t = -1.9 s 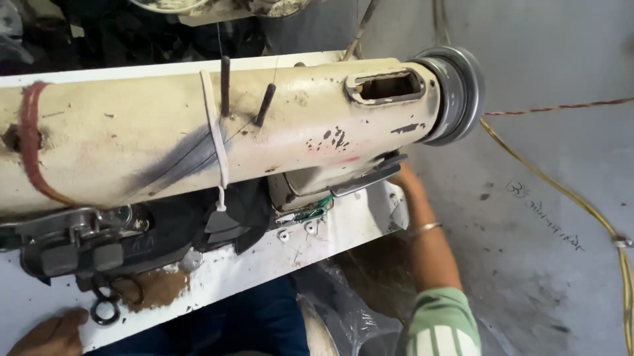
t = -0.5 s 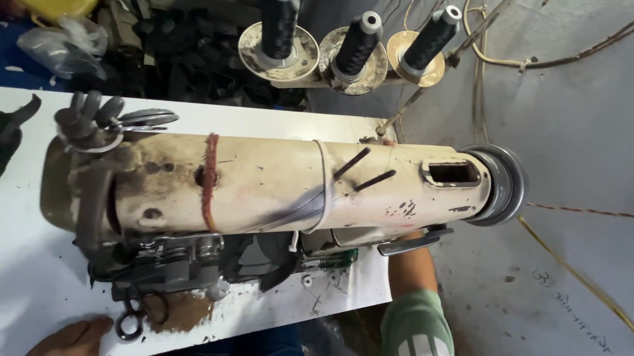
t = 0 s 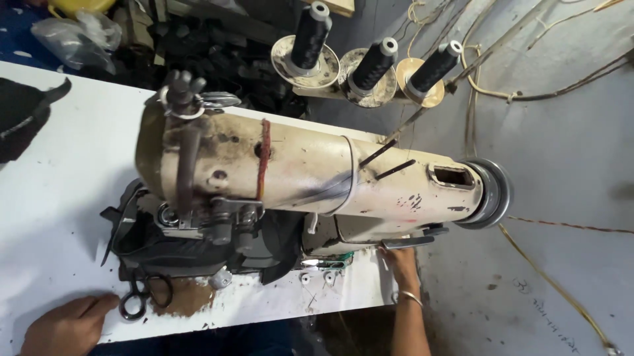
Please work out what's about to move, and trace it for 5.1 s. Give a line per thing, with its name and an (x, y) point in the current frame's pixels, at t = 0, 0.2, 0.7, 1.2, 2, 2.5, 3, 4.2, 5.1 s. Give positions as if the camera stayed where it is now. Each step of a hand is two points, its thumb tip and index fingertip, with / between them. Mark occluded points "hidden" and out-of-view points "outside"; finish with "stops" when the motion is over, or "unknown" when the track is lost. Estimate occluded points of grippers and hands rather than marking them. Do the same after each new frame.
small metal bobbin: hidden hidden hidden hidden outside (135, 319) (133, 267) (171, 230) (171, 230)
sewing machine handwheel: (488, 194) (488, 194) (488, 194) (488, 194) (488, 194) (488, 194) (488, 194) (488, 194) (519, 216)
left hand: (97, 320)/(106, 305) (89, 313)/(103, 299) outside outside outside/(161, 345) (141, 326)/(147, 312) (123, 258)/(141, 263) (195, 194)/(191, 189) (172, 223)/(173, 191)
right hand: (385, 245)/(385, 238) (372, 244)/(375, 237) (333, 303)/(337, 307) (319, 340)/(323, 341) (221, 318)/(203, 330) (181, 331)/(189, 328) (183, 306)/(202, 322) outside (519, 189)/(512, 197)

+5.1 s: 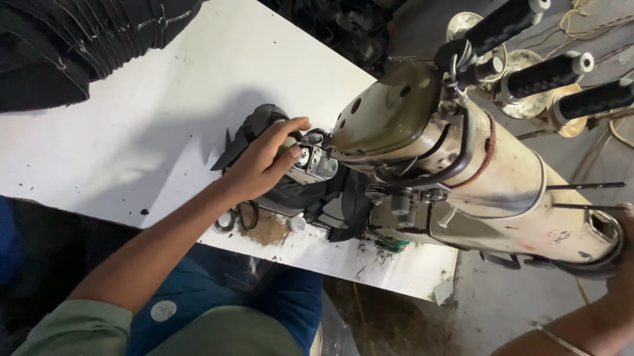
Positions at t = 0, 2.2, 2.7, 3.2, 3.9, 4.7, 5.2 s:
sewing machine handwheel: (609, 252) hidden hidden (607, 247) (617, 284) stops
left hand: (298, 150)/(307, 120) (297, 150)/(304, 142) (292, 140)/(301, 142) (299, 133)/(298, 132) (249, 120)/(237, 95) (289, 180)/(296, 160) (286, 179)/(296, 160)

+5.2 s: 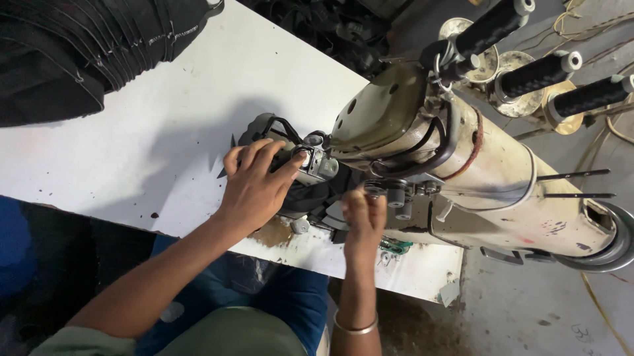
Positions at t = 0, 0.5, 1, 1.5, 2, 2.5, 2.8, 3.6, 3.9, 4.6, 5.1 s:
black and grey shoe upper with heel tab: (295, 193) (295, 193) (295, 193) (295, 193) (295, 193) (295, 193) (295, 193) (273, 157) (287, 153) (345, 169) (350, 153)
silver bobbin cover cap: (300, 225) (300, 228) (303, 232) (283, 235) (281, 188) (295, 154) (302, 158) (300, 159) (300, 159) hidden hidden
left hand: (294, 175)/(303, 157) (306, 174)/(316, 152) (306, 132)/(314, 143) (285, 161)/(286, 137) (278, 202)/(280, 189) (291, 147)/(291, 138) (299, 158)/(297, 148) (266, 125)/(270, 129) (283, 133)/(278, 121) (311, 186)/(302, 133) (301, 183)/(301, 157)
right hand: (361, 192)/(357, 195) (320, 226)/(316, 215) (297, 235)/(300, 225) (287, 241)/(289, 234) (300, 226)/(299, 223) (303, 245)/(296, 248) (311, 236)/(305, 239) (320, 183)/(328, 169) (333, 177)/(340, 167) (352, 181)/(338, 173) (362, 195)/(360, 179)

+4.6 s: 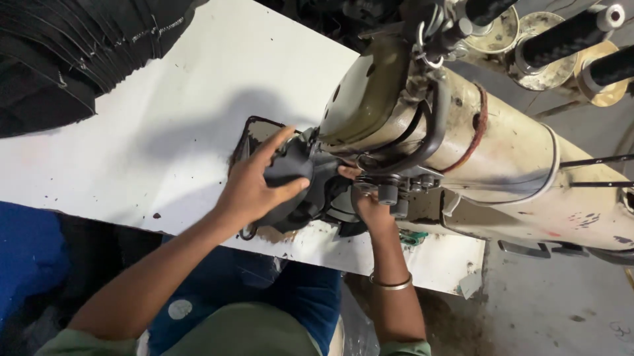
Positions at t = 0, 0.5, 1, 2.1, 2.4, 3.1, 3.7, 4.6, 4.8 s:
black and grey shoe upper with heel tab: (292, 183) (297, 168) (298, 163) (280, 145) (275, 139) (292, 146) (273, 127) (250, 159) (254, 162)
left hand: (306, 185)/(294, 128) (296, 182)/(297, 153) (297, 183)/(299, 153) (295, 181)/(304, 151) (298, 178)/(306, 148) (301, 174)/(302, 141) (302, 175)/(303, 138) (287, 185)/(294, 164) (287, 183)/(297, 163)
right hand: (355, 176)/(340, 168) (370, 189)/(367, 172) (360, 175)/(361, 163) (326, 178)/(332, 167) (329, 176)/(335, 161) (345, 172)/(330, 159) (344, 150)/(337, 135) (323, 195)/(327, 187) (326, 194)/(330, 188)

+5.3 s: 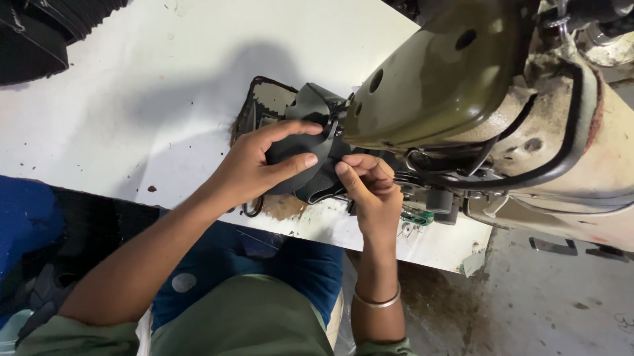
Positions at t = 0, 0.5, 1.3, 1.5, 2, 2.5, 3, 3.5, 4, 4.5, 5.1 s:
black and grey shoe upper with heel tab: (309, 148) (315, 151) (312, 151) (312, 150) (307, 139) (310, 137) (306, 136) (310, 138) (322, 121) (312, 95) (284, 86)
left hand: (310, 160)/(317, 131) (313, 163)/(319, 132) (310, 162)/(315, 132) (306, 162)/(315, 132) (313, 151)/(312, 116) (328, 152)/(313, 103) (309, 141)/(324, 104) (314, 125)/(325, 84) (316, 112)/(311, 69) (320, 95)/(297, 52) (309, 139)/(248, 79)
right hand: (343, 169)/(347, 162) (373, 166)/(364, 161) (332, 170)/(350, 138) (330, 171)/(345, 143) (337, 158)/(339, 151) (350, 153)/(350, 146) (317, 192)/(330, 187) (326, 179)/(332, 186) (348, 156)/(362, 136) (374, 148)/(380, 134) (376, 109)/(385, 98)

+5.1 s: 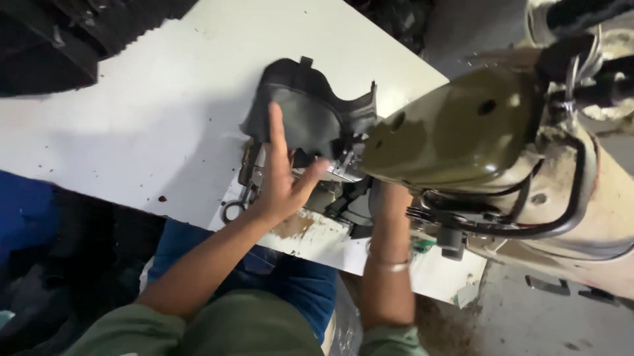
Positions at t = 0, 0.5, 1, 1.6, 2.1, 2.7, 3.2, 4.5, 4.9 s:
black-handled scissors: (248, 186) (248, 186) (233, 161) (243, 167) (241, 176) (254, 178) (295, 249) (285, 224) (263, 229)
black and grey shoe upper with heel tab: (307, 114) (297, 108) (297, 108) (297, 108) (297, 108) (319, 116) (296, 134) (277, 141) (283, 141)
black shoe upper with slot: hidden hidden hidden outside (152, 141) (45, 117) stops
left hand: (324, 164)/(275, 104) (208, 227)/(214, 188) (206, 354)/(205, 332) (75, 31)/(66, 20) (195, 193)/(183, 175) (299, 99)/(296, 73) (282, 118)/(271, 100) (225, 142)/(230, 143) (211, 143)/(215, 148)
right hand: (381, 138)/(390, 129) (248, 215)/(258, 199) (241, 187)/(256, 176) (255, 204)/(268, 193) (243, 220)/(257, 205) (265, 214)/(269, 212) (301, 277)/(304, 276) (327, 263)/(294, 267) (302, 275)/(281, 258)

